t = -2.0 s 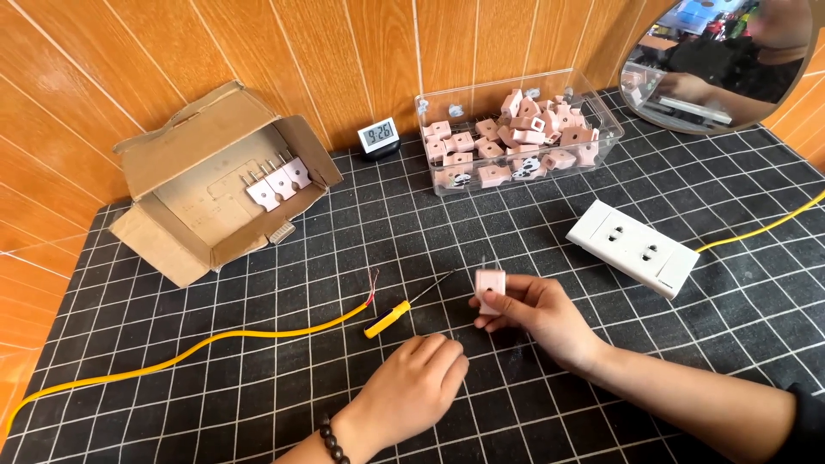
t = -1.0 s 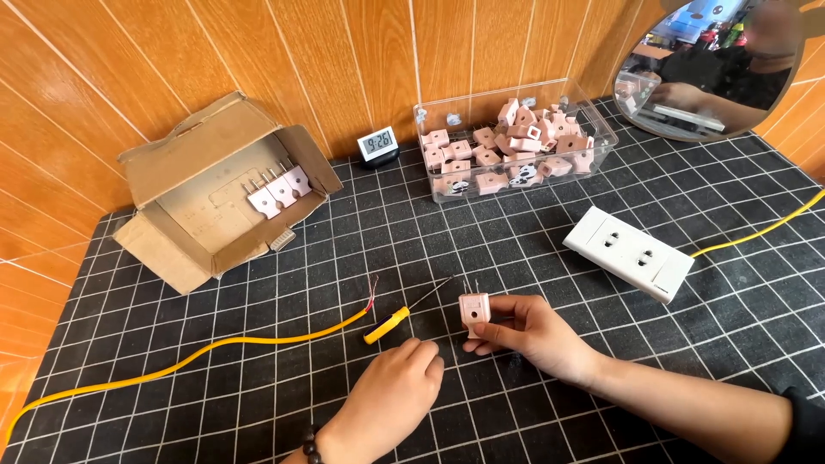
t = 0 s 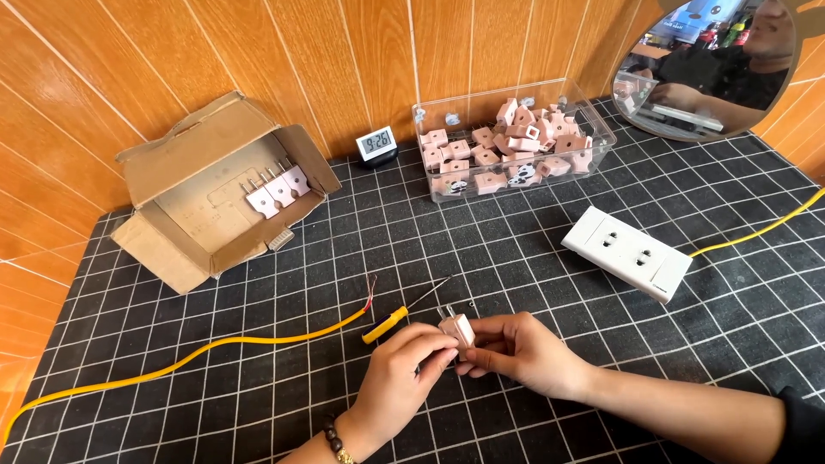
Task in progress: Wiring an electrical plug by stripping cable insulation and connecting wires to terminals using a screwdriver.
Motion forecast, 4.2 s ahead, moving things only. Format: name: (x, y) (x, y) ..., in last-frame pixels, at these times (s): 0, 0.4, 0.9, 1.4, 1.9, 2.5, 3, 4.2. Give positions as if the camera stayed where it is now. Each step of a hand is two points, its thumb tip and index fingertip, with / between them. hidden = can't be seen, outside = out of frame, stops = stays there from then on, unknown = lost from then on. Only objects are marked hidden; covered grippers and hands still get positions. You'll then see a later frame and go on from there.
pink two-pin plug: (456, 331) (458, 330) (477, 297) (471, 308) (458, 336) (453, 335) (439, 328) (464, 349)
left hand: (451, 354)/(456, 343) (450, 352)/(454, 336) (449, 377)/(452, 349) (405, 385)/(424, 381) (450, 355)/(456, 347) (454, 353)/(440, 309) (440, 341)/(436, 323) (459, 364)/(453, 333)
right hand: (464, 358)/(442, 334) (464, 354)/(444, 337) (482, 311)/(465, 306) (477, 319)/(461, 317) (467, 359)/(445, 344) (467, 364)/(444, 342) (478, 325)/(470, 306) (474, 342)/(466, 357)

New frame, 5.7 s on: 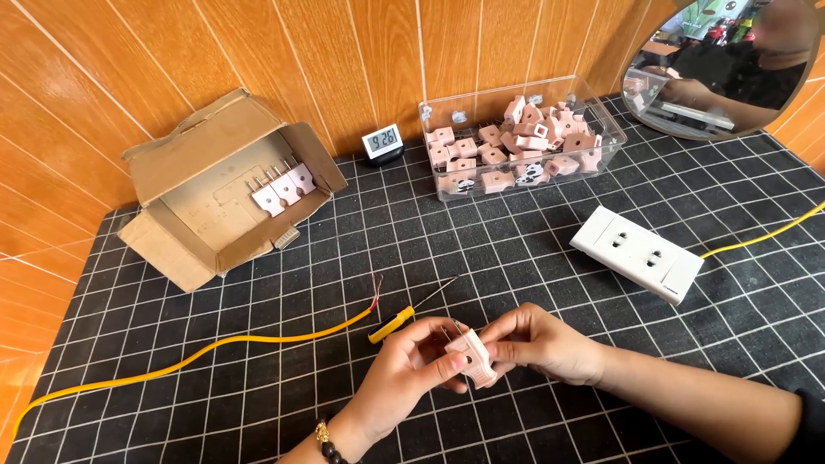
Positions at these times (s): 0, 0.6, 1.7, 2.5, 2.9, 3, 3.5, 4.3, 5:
pink two-pin plug: (472, 357) (475, 358) (470, 346) (502, 277) (502, 276) (502, 278) (499, 279) (490, 284) (489, 283)
yellow-handled screwdriver: (405, 314) (405, 314) (405, 314) (423, 318) (431, 334) (432, 334) (439, 335) (441, 320) (429, 321)
left hand: (464, 361)/(468, 334) (467, 361)/(471, 335) (460, 352)/(456, 327) (421, 331)/(417, 308) (434, 342)/(427, 325) (436, 341)/(428, 324) (443, 343)/(439, 329) (444, 340)/(436, 315) (438, 338)/(431, 309)
right hand: (487, 355)/(469, 354) (480, 359)/(467, 357) (479, 367)/(467, 350) (506, 294)/(501, 279) (505, 295)/(507, 287) (504, 295)/(507, 289) (501, 299)/(507, 289) (493, 305)/(498, 293) (493, 303)/(496, 292)

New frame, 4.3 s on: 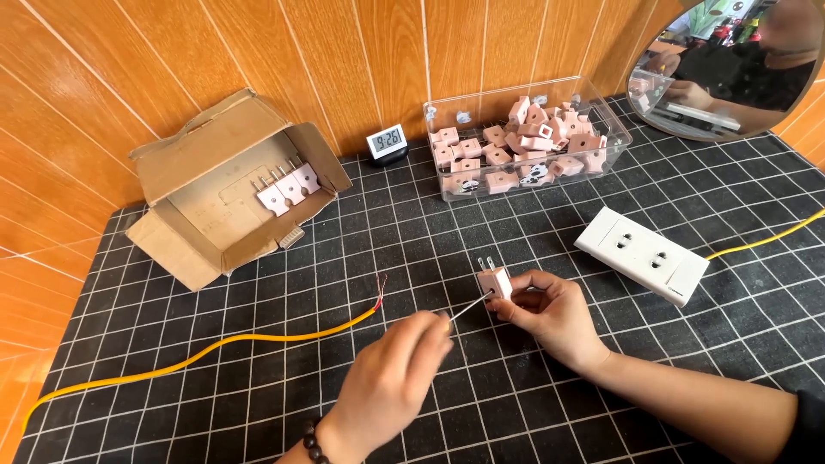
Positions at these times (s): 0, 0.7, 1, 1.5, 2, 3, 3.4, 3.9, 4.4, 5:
pink two-pin plug: (494, 286) (493, 285) (492, 286) (491, 285) (492, 286) (491, 287) (496, 284) (508, 276) (474, 324) (284, 206)
yellow-handled screwdriver: (445, 324) (433, 324) (431, 324) (445, 328) (436, 326) (441, 326) (449, 322) (430, 327) stops
left hand: (447, 343)/(440, 318) (442, 341)/(435, 312) (441, 340)/(432, 310) (448, 345)/(447, 326) (439, 342)/(435, 313) (442, 344)/(440, 326) (428, 343)/(447, 321) (433, 332)/(432, 325) (463, 354)/(457, 315) (283, 216)/(280, 210)
right hand: (496, 307)/(501, 295) (496, 305)/(499, 295) (496, 305)/(497, 294) (495, 303)/(498, 295) (495, 303)/(496, 295) (495, 304)/(497, 296) (498, 300)/(503, 293) (507, 290)/(512, 281) (485, 347)/(475, 321) (483, 343)/(473, 327)

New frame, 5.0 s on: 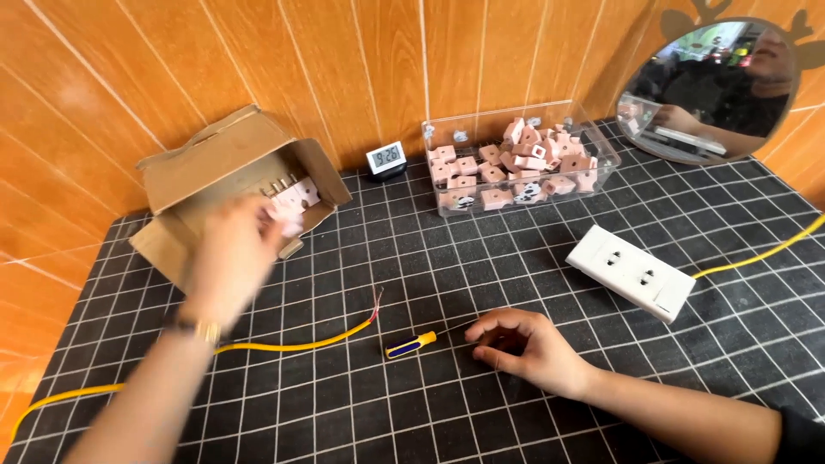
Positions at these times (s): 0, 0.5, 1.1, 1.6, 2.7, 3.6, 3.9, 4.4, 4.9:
pink two-pin plug: (285, 217) (260, 223) (257, 222) stops
pink two-pin plug: (442, 155) (442, 155) (442, 155) hidden hidden (505, 157) (462, 362) (461, 372) (478, 330)
left hand: (284, 226)/(281, 221) (244, 221)/(242, 226) (340, 202)/(321, 214) (440, 143)/(443, 152) (448, 148)/(448, 147) (499, 165)/(499, 152) (464, 368)/(454, 347) (448, 378)/(446, 359) (407, 353)/(419, 329)
right hand: (476, 355)/(467, 338) (476, 354)/(469, 349) (476, 354)/(469, 352) (479, 356)/(474, 353) (476, 354)/(471, 355) (482, 341)/(474, 320) (492, 366)/(459, 321) (475, 387)/(449, 365) (487, 324)/(462, 321)

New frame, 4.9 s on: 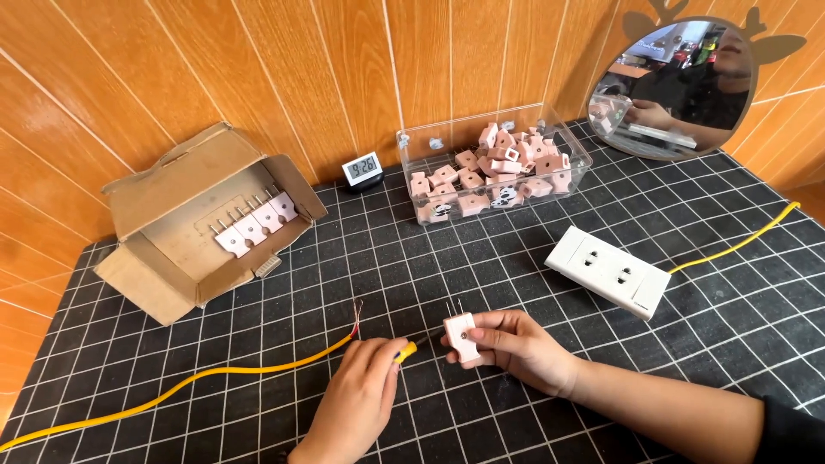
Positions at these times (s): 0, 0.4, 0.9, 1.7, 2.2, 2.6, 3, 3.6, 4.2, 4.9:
pink two-pin plug: (463, 339) (472, 316) (465, 317) (471, 317) (477, 310) (469, 315) (467, 320) (471, 309) (471, 312) (470, 317)
yellow-handled screwdriver: (405, 351) (372, 329) (390, 352) (392, 354) (394, 359) (394, 356) (393, 361) (400, 362) (393, 355) (390, 356)
left hand: (393, 367)/(405, 341) (374, 347)/(371, 316) (389, 370)/(388, 342) (393, 363)/(394, 341) (394, 366)/(393, 346) (391, 363)/(394, 346) (391, 369)/(400, 351) (400, 365)/(412, 361) (387, 359)/(399, 346) (381, 354)/(397, 348)
right hand: (471, 333)/(446, 331) (485, 306)/(456, 307) (481, 312)/(453, 287) (483, 320)/(454, 294) (478, 307)/(458, 303) (484, 308)/(452, 296) (480, 317)/(450, 305) (478, 327)/(461, 292) (477, 329)/(461, 296) (476, 337)/(461, 300)

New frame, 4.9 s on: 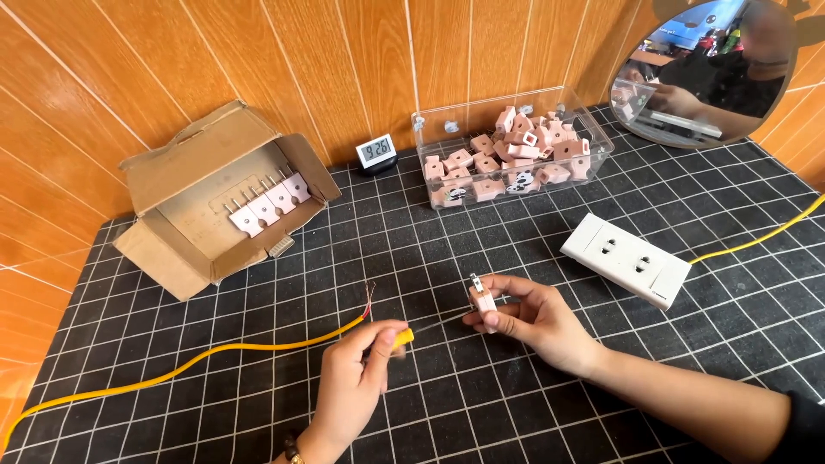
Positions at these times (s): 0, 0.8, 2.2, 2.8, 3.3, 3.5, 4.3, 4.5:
left hand: (393, 335)/(410, 330) (394, 336)/(407, 327) (410, 347)/(412, 314) (396, 339)/(408, 326) (405, 343)/(412, 331) (407, 344)/(412, 327) (412, 349)/(413, 323) (401, 340)/(415, 334)

